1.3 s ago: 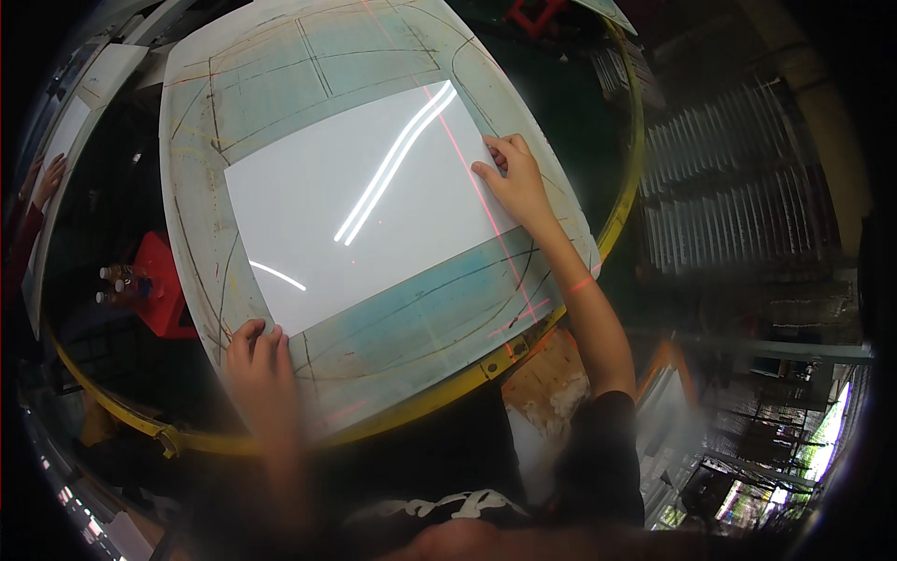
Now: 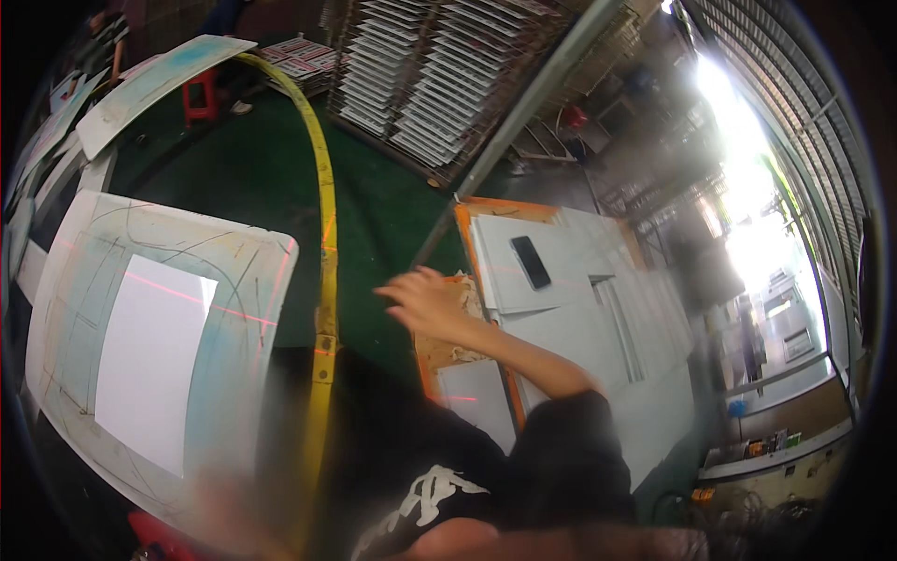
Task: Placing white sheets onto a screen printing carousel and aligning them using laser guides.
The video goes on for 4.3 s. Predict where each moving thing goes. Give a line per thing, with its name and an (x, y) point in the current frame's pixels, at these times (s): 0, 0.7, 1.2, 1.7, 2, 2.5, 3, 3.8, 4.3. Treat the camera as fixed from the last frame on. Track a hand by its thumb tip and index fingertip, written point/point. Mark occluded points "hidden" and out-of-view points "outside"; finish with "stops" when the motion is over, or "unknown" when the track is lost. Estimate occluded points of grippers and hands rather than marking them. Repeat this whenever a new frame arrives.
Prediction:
glossy white sheet: (563, 351) (563, 351) (556, 365) (555, 363) (571, 362) (303, 326) (216, 273) (186, 281) (187, 282)
screen printing carousel with yellow ring: (77, 295) (77, 295) (57, 284) (74, 281) hidden hidden hidden hidden hidden
left hand: (220, 477)/(204, 470) (285, 435)/(278, 425) (300, 445)/(293, 434) (330, 439)/(324, 428) (461, 431)/(452, 393) (278, 412)/(260, 393) (194, 377)/(174, 372) (229, 398)/(217, 394) (230, 398)/(220, 395)
right hand: (392, 316)/(382, 293) (493, 343)/(494, 320) (494, 343)/(495, 321) (512, 329)/(518, 314) (503, 340)/(516, 338) (379, 219)/(396, 169) (270, 187)/(262, 182) (235, 193)/(230, 189) (236, 194)/(230, 190)

